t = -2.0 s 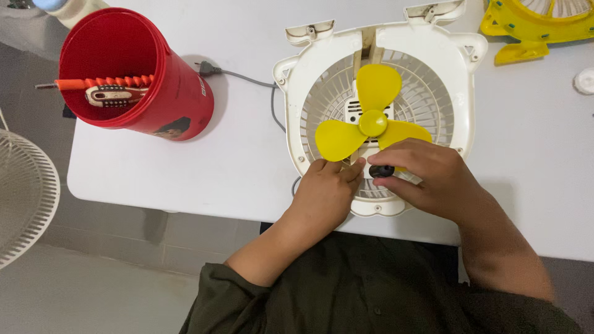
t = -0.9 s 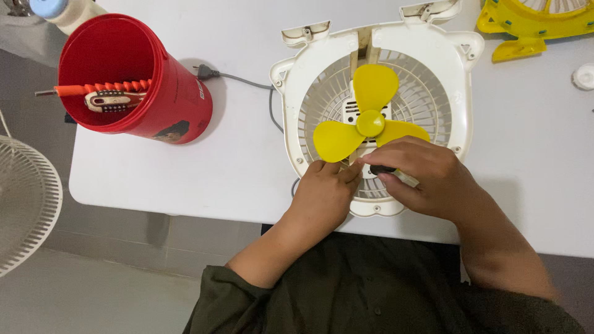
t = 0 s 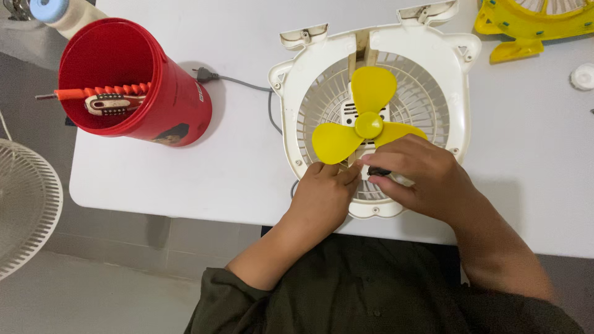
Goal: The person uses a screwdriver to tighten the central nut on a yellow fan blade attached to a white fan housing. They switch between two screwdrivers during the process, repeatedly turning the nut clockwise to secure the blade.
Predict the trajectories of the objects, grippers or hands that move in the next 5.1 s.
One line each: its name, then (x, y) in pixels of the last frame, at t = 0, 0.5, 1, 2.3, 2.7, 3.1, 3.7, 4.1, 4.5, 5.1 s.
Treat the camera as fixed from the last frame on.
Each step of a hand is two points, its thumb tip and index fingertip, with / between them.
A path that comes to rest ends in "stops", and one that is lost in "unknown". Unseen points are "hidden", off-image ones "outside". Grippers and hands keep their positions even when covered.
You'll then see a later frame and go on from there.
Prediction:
right hand: (371, 182)/(366, 159) (371, 179)/(370, 156) (375, 178)/(373, 154) (367, 183)/(367, 157) (369, 184)/(370, 157) (368, 188)/(370, 150) (376, 178)/(373, 152) (376, 176)/(372, 148) (370, 181)/(367, 153) (375, 176)/(373, 145)

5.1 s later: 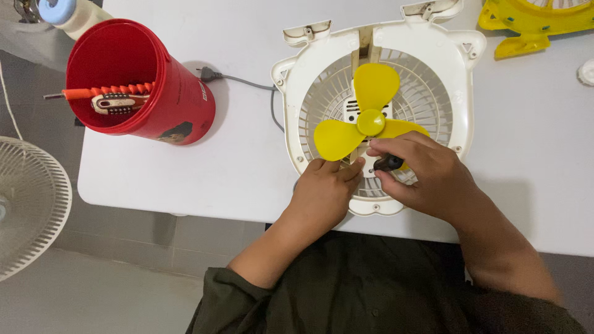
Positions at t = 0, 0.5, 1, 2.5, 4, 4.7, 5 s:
black-handled screwdriver: (387, 163) (385, 161) (382, 161) (390, 156) (437, 149) stops
right hand: (377, 173)/(375, 142) (377, 172)/(373, 145) (378, 173)/(371, 142) (382, 166)/(382, 131) (420, 155)/(457, 123) stops

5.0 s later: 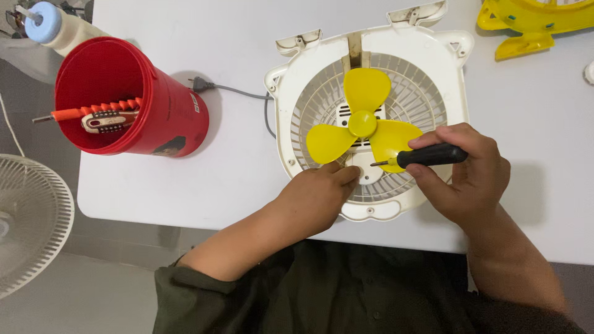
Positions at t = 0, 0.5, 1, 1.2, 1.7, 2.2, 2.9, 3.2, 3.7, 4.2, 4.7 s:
black-handled screwdriver: (423, 157) (424, 156) (425, 159) (427, 159) (453, 153) (454, 152) (525, 167) (449, 181) (437, 170) (437, 166) (438, 171)
small metal screw: hidden hidden hidden hidden hidden hidden (380, 176) (390, 187) (388, 184) (385, 183) (388, 179)
left hand: (334, 199)/(353, 179) (333, 200)/(352, 182) (347, 222)/(361, 177) (346, 219)/(356, 178) (352, 165)/(346, 173) (374, 158)/(414, 140) (370, 181)/(369, 176) (386, 198)/(383, 190) (384, 198)/(383, 188) (382, 194)/(381, 184) (385, 187)/(380, 181)
right hand: (407, 163)/(441, 132) (408, 162)/(443, 131) (408, 165)/(443, 133) (409, 165)/(446, 134) (435, 156)/(488, 131) (436, 155)/(491, 125) (491, 167)/(495, 176) (390, 180)/(404, 186) (388, 184)/(399, 183) (385, 181)/(396, 180) (389, 173)/(402, 174)

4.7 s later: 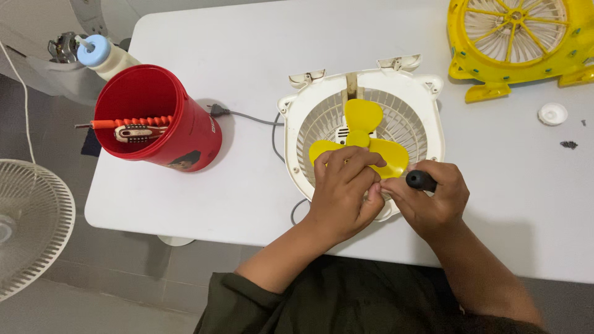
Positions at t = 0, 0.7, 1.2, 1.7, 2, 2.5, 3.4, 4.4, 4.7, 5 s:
black-handled screwdriver: (420, 180) (424, 171) (426, 166) (439, 162) (431, 157) (448, 159) (493, 147) outside stops
small metal screw: (381, 184) (383, 187) (384, 188) (397, 187) (401, 185) (413, 171) hidden (585, 121) stops
left hand: (378, 189)/(374, 184) (377, 192)/(379, 183) (374, 189)/(373, 186) (371, 188)/(373, 187) (377, 189)/(378, 187) (409, 172)/(412, 168) (442, 188)/(449, 175) (450, 253)/(449, 246) stops
right hand: (380, 183)/(391, 181) (382, 187)/(393, 180) (386, 188)/(394, 183) (400, 186)/(412, 186) (399, 185)/(410, 181) (415, 172)/(425, 168) (455, 175)/(465, 165) (589, 122)/(592, 122) stops

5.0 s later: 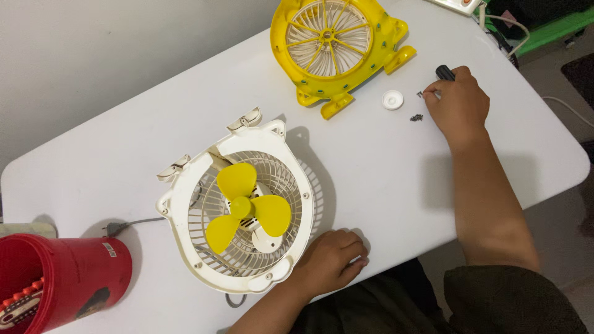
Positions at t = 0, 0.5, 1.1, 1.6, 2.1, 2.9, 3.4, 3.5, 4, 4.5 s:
black-handled screwdriver: (445, 73) (444, 75) (368, 250) (272, 303) (355, 185) (240, 241) (230, 253) (232, 255) (222, 246) (222, 248)
white fan housing with yellow blade: (241, 208) (241, 208) (241, 208) (241, 208) (235, 222) (230, 243) (236, 240) stops
left hand: (365, 265)/(361, 259) (362, 263)/(359, 258) (319, 311)/(308, 282) outside outside/(207, 330) (168, 303)/(164, 281) (211, 295)/(198, 269) (211, 295)/(198, 269) (211, 293)/(200, 268) (216, 287)/(200, 257)
right hand: (427, 96)/(428, 94) (428, 98)/(428, 97) (366, 264)/(382, 227) (277, 319)/(282, 282) (356, 180)/(358, 175) (246, 251)/(233, 221) (236, 268)/(218, 248) (236, 270)/(219, 249) (215, 256)/(239, 235) (215, 264)/(238, 236)

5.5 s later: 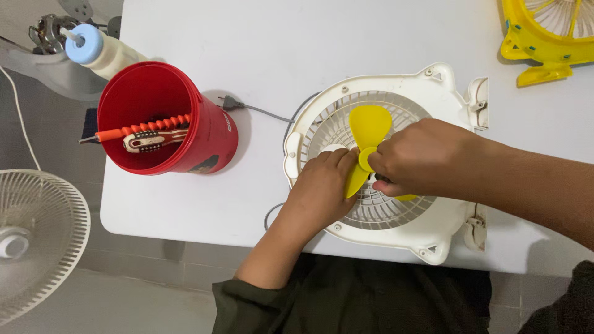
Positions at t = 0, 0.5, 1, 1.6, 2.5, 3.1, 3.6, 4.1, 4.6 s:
left hand: (354, 195)/(356, 149) (355, 197)/(356, 151) (354, 194)/(351, 153) (350, 195)/(352, 150) (375, 256)/(370, 205) (357, 223)/(356, 206) (357, 222)/(355, 207) (357, 221)/(356, 203) (358, 222)/(355, 209)
right hand: (381, 194)/(393, 171) (400, 183)/(381, 184) (366, 193)/(371, 147) (396, 182)/(385, 168) (392, 191)/(376, 173) (384, 190)/(384, 167) (387, 189)/(381, 161) (376, 190)/(365, 163) (379, 188)/(384, 163)

